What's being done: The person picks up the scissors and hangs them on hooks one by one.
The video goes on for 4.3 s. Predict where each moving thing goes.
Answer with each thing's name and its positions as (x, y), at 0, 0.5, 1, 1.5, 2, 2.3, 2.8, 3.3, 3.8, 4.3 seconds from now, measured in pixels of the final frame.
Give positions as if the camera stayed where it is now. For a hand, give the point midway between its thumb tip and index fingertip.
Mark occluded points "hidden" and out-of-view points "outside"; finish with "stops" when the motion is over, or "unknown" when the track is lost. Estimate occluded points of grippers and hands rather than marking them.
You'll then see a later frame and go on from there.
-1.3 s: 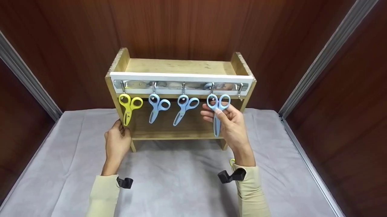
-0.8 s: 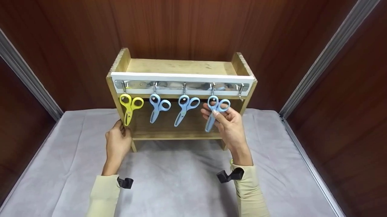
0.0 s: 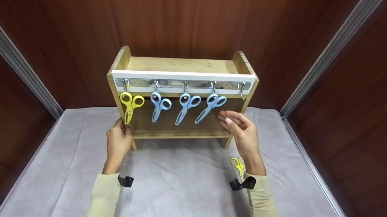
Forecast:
yellow scissors: (239, 168) (239, 168) (239, 168) (239, 168) (237, 164) (237, 164) (238, 162) (237, 153) (232, 143) (229, 132)
right hand: (228, 114) (235, 135) (236, 153) (243, 163) (245, 162) (245, 163) (246, 166) (245, 159) (235, 144) (233, 133)

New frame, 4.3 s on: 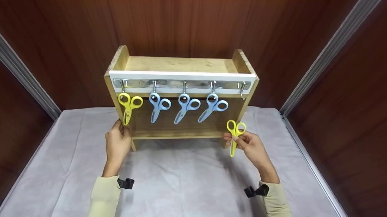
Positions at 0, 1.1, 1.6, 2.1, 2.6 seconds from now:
yellow scissors: (235, 135) (244, 111) (244, 110) (242, 109) (238, 107)
right hand: (232, 133) (240, 112) (241, 109) (239, 108) (242, 112)

